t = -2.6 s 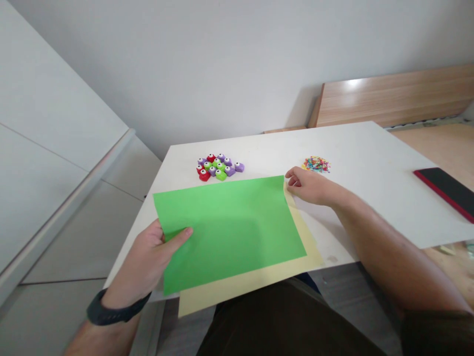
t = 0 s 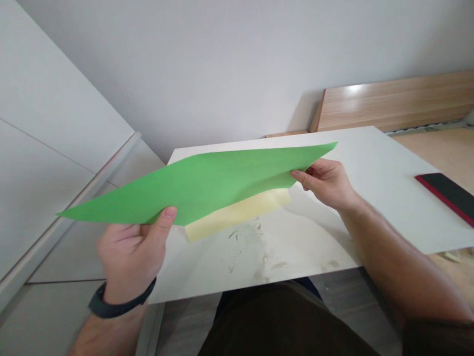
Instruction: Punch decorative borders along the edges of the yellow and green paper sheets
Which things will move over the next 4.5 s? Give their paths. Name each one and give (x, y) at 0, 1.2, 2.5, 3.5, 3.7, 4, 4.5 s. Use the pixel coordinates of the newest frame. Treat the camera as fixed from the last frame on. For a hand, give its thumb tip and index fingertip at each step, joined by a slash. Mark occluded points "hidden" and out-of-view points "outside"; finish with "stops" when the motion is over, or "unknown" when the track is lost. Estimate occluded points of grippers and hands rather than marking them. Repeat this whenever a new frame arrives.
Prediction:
green paper sheet: (218, 181) (231, 177) (230, 183) (264, 225) (265, 222) (268, 224) (268, 225)
yellow paper sheet: (237, 213) (156, 179) (154, 164) hidden hidden hidden (209, 249)
left hand: (177, 208)/(162, 194) (179, 197)/(164, 188) (174, 190)/(160, 172) (227, 204)/(222, 203) (225, 196)/(218, 200) stops
right hand: (293, 175)/(290, 171) (289, 175)/(286, 173) (293, 175)/(288, 173) (299, 198)/(314, 202) (301, 201)/(317, 206) (305, 200)/(321, 206) (300, 178)/(313, 183)

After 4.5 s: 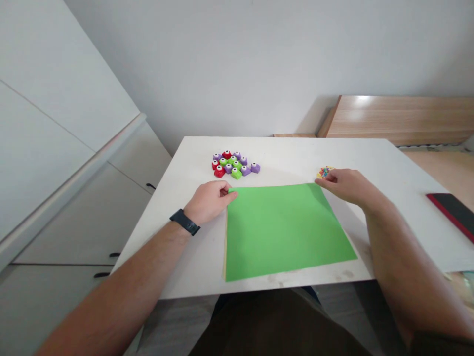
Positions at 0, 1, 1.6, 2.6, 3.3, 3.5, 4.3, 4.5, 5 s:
purple craft punch: (256, 168) (260, 163) (262, 176) (254, 180) (250, 190) stops
left hand: (239, 193)/(230, 198) (239, 195)/(233, 198) (246, 194)/(239, 199) (249, 197)/(245, 202) (247, 198)/(248, 198) (247, 198)/(247, 190) stops
right hand: (316, 182)/(327, 189) (259, 168)/(261, 161) (267, 182)/(264, 174) (255, 190)/(248, 176) (250, 199)/(241, 186) stops

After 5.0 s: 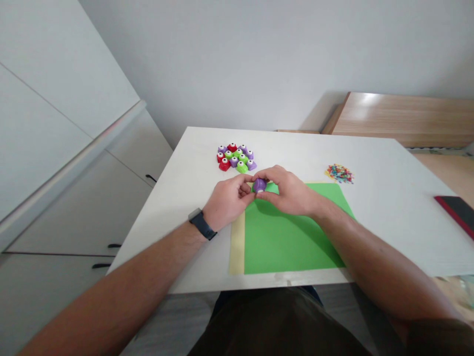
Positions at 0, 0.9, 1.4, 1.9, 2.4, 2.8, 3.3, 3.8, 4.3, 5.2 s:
left hand: (255, 195)/(257, 183) (255, 195)/(257, 184) (259, 195)/(258, 184) (255, 195)/(258, 184) (259, 195)/(258, 185) (264, 200)/(259, 185) (264, 197)/(257, 188) (257, 193)/(260, 185) stops

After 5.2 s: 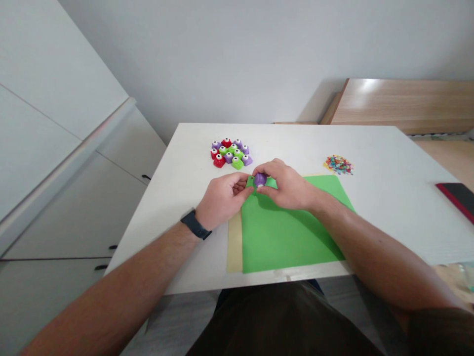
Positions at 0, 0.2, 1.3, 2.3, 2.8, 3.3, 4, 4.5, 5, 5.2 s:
left hand: (254, 189)/(255, 182) (253, 189)/(256, 183) (263, 193)/(257, 181) (262, 190)/(255, 182) (256, 183)/(258, 181) (254, 182)/(256, 184) (258, 186)/(257, 187) (266, 192)/(259, 179) stops

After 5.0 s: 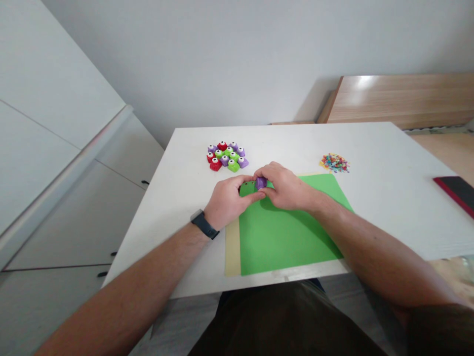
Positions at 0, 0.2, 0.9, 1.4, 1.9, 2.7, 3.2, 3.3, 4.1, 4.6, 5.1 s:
purple craft punch: (261, 183) (261, 183) (266, 180) (268, 181) (268, 180) (266, 182) (266, 182) (266, 181) (266, 181) (273, 178) (274, 179)
left hand: (264, 193)/(255, 179) (263, 191)/(255, 179) (255, 183)/(259, 181) (254, 183)/(259, 182) (254, 183)/(259, 182) (267, 192)/(257, 168) (266, 191)/(259, 169) (266, 192)/(259, 170) (267, 191)/(258, 171) (257, 184)/(255, 172) (256, 183)/(255, 172)
right hand: (263, 190)/(256, 184) (263, 190)/(256, 184) (265, 189)/(260, 180) (268, 190)/(263, 181) (268, 189)/(262, 181) (270, 188)/(262, 182) (270, 189)/(262, 183) (269, 189)/(262, 183) (270, 188)/(261, 181) (273, 187)/(268, 179) (274, 188)/(268, 181)

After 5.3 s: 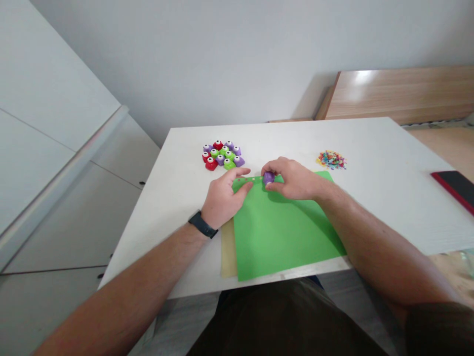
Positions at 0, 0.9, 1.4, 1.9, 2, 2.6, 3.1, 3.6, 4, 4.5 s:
left hand: (251, 182)/(250, 171) (261, 189)/(254, 167) (272, 189)/(265, 177) (273, 190)/(263, 178) (272, 189)/(264, 178) (258, 183)/(260, 180) (252, 184)/(254, 183) (249, 183)/(252, 183) stops

